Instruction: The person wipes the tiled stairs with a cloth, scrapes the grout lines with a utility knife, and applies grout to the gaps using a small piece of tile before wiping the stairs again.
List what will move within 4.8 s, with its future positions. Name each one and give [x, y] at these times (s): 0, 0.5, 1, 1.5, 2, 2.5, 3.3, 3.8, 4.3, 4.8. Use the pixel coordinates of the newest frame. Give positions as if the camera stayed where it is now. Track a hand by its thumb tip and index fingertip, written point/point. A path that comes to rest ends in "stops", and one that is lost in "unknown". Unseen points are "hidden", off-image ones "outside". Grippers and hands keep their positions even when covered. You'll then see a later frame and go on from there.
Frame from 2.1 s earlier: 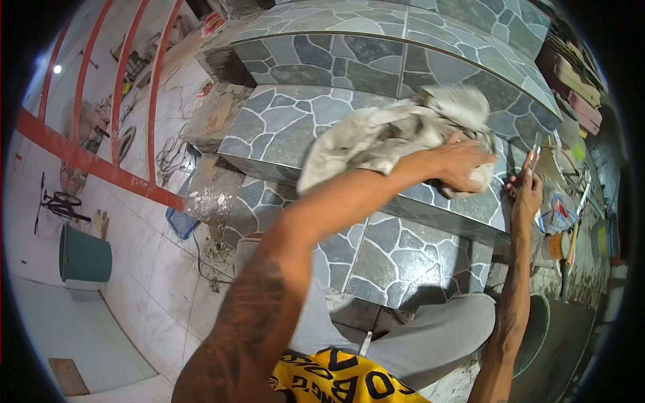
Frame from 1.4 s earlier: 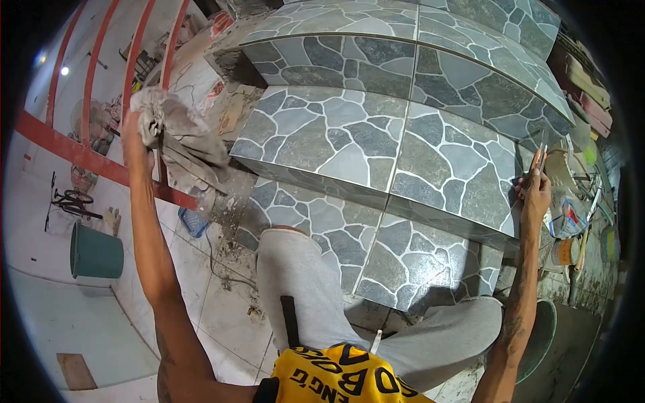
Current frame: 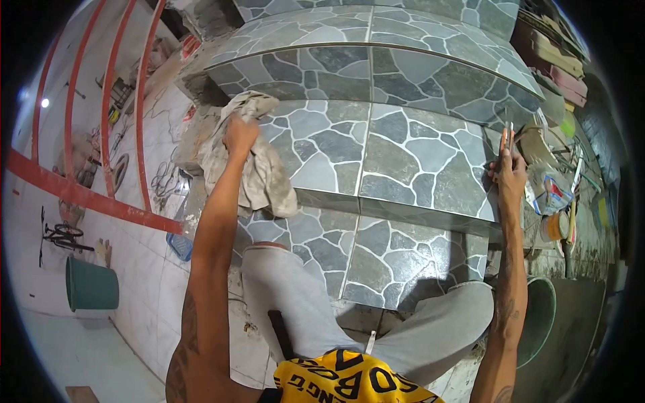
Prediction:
dirty beige cloth: [252, 156] [363, 120] [311, 158] [246, 151] [319, 132] [344, 135] [338, 135] [329, 140] [333, 140] [338, 139]
orange and black utility knife: [505, 144] [511, 146] [510, 148] [508, 144] [506, 144] [460, 143] [430, 150] [458, 152] [471, 151] [480, 162]
left hand: [256, 115]/[235, 114] [433, 139]/[447, 118] [310, 112]/[310, 98] [177, 116]/[189, 104] [354, 107]/[362, 109] [378, 107]/[401, 106] [403, 130]/[404, 118] [396, 124]/[393, 113] [400, 125]/[396, 112] [398, 127]/[393, 117]
right hand: [506, 149]/[502, 152] [508, 151]/[504, 153] [511, 155]/[505, 158] [510, 150]/[505, 154] [511, 153]/[506, 157] [473, 158]/[470, 162] [440, 159]/[443, 165] [465, 162]/[460, 168] [479, 163]/[471, 176] [488, 172]/[483, 172]

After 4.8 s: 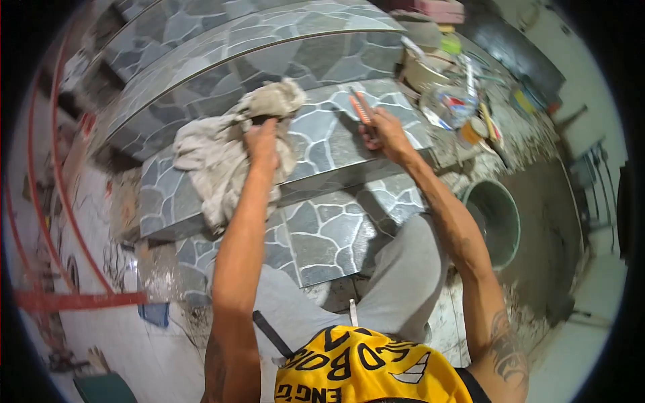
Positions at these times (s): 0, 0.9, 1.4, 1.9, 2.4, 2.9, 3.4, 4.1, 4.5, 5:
dirty beige cloth: [230, 151] [241, 141] [240, 139] [240, 140] [241, 137] [243, 137] stops
orange and black utility knife: [361, 111] [451, 134] [442, 133] stops
right hand: [369, 114]/[366, 118] [452, 144]/[454, 127] [447, 126]/[454, 110] [427, 84]/[426, 75] [436, 100]/[434, 87] [461, 91]/[461, 91] [468, 98]/[463, 91] [459, 96]/[460, 92] [459, 97]/[460, 97] [467, 99]/[469, 96]

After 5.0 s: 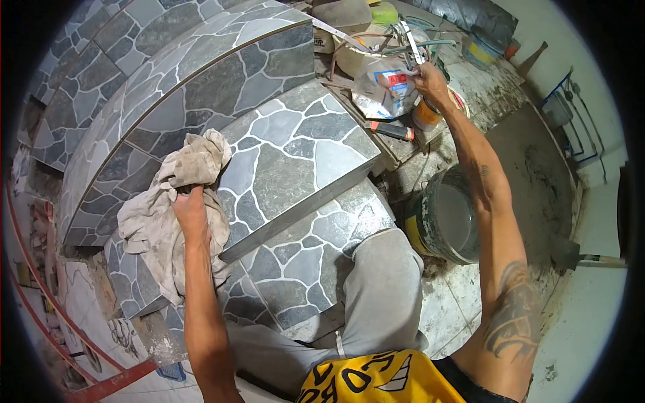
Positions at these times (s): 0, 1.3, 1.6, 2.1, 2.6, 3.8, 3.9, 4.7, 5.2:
dirty beige cloth: [169, 210] [170, 211] [169, 208] [171, 209] [178, 215] outside [178, 401] [127, 402] outside
clear plastic grout bag with red and blue label: [385, 91] [398, 93] [404, 92] stops
left hand: [200, 178]/[187, 166] [201, 179]/[188, 167] [200, 179]/[189, 165] [203, 180]/[193, 173] [181, 179]/[189, 167] outside outside unknown
right hand: [415, 75]/[417, 71] [410, 112]/[413, 105] [430, 91]/[430, 85] [438, 69]/[437, 68] [200, 242]/[198, 174] unknown

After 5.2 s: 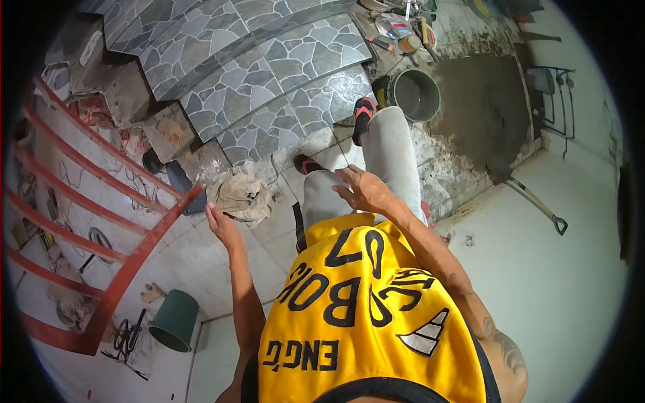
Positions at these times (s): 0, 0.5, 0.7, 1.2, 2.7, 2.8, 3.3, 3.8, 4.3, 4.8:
dirty beige cloth: [240, 194] [254, 166] [258, 179] [281, 181] [370, 144] [346, 147] [306, 123] [310, 102] stops
left hand: [210, 204]/[213, 197] [220, 204]/[227, 195] [229, 211]/[238, 205] [265, 205]/[266, 195] [324, 253]/[325, 254] [320, 249]/[321, 249] [313, 244]/[314, 244] [266, 230]/[268, 227] [273, 195]/[277, 194] [326, 234]/[330, 232]
right hand: [338, 189]/[339, 173] [341, 205]/[341, 187] [331, 201]/[329, 182] [305, 175]/[308, 185] [374, 136]/[374, 140] [357, 136]/[351, 130] [347, 111]/[347, 106] [411, 180]/[410, 181] [408, 119]/[403, 121] [395, 99]/[392, 102]

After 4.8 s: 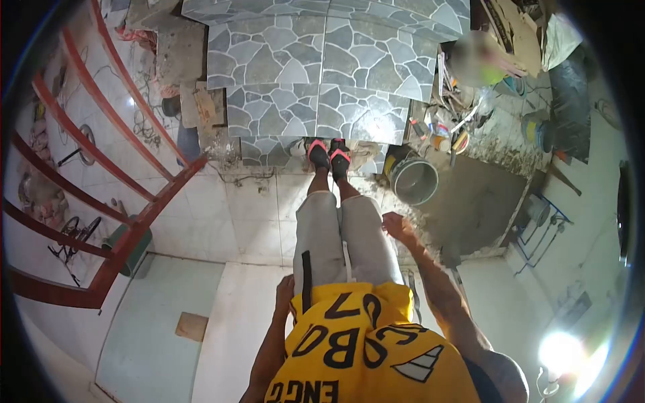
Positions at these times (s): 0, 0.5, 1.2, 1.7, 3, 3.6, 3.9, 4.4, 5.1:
dirty beige cloth: [338, 152] [338, 152] [338, 152] [338, 152] [338, 152] [336, 150] [339, 156] [370, 250] [362, 268]
left hand: [293, 276]/[295, 273] [288, 282]/[293, 278] [305, 275]/[308, 272] [297, 272]/[301, 267] [189, 187]/[194, 185] [252, 168]/[256, 161] [253, 170]/[259, 164] [267, 182]/[270, 178] [219, 177]/[221, 174]
right hand: [385, 221]/[382, 220] [403, 198]/[398, 200] [408, 199]/[405, 199] [415, 194]/[409, 195] [325, 207]/[320, 199] [307, 149]/[311, 148] [327, 171]/[327, 171] [367, 285]/[371, 281] [396, 329]/[385, 324]

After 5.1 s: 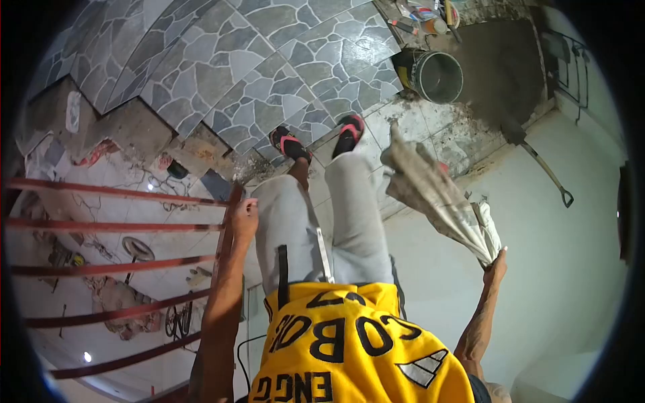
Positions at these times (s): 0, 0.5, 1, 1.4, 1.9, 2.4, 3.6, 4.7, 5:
dirty beige cloth: [443, 196] [469, 132] [506, 157] [502, 185] [525, 228] [225, 216] [245, 291] [282, 285] [520, 276]
left hand: [252, 203]/[253, 199] [284, 235]/[284, 229] [299, 219]/[297, 212] [261, 209]/[260, 201] [432, 198]/[443, 139] [204, 226]/[189, 200] [116, 353]/[123, 304] [184, 392]/[155, 352] unknown
right hand: [506, 247]/[493, 246] [509, 181]/[502, 177] [532, 200]/[524, 204] [542, 221]/[534, 211] [559, 357]/[565, 324] [520, 245]/[514, 224] outside [474, 380]/[372, 223] unknown

